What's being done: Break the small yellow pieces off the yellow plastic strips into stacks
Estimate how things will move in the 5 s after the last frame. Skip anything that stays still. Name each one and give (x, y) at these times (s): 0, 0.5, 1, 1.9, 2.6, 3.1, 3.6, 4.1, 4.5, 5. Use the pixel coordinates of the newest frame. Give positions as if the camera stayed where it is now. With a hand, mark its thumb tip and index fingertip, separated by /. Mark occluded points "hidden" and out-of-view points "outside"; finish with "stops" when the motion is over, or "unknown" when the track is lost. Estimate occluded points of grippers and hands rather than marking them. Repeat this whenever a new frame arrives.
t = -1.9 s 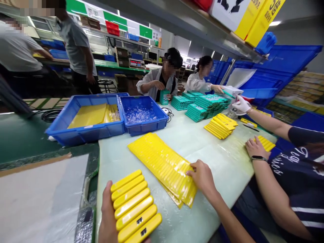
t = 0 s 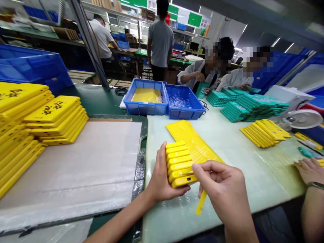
small yellow strip piece: (201, 201) (201, 202) (212, 183) (184, 182) (183, 182) hidden hidden hidden hidden hidden
right hand: (191, 164)/(192, 177) (191, 167)/(193, 181) (201, 169)/(204, 173) (192, 171)/(193, 160) (191, 171)/(191, 160) (188, 166)/(189, 139) (190, 162)/(191, 141) (200, 165)/(198, 170) (194, 157)/(192, 163) (194, 153)/(193, 160)

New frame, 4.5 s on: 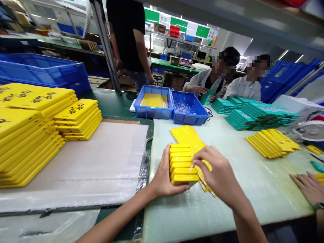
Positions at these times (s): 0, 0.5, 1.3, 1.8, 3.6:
right hand: (195, 159)/(193, 165) (195, 156)/(194, 162) (194, 144)/(192, 148) (198, 141)/(197, 145) (192, 117)/(190, 119)

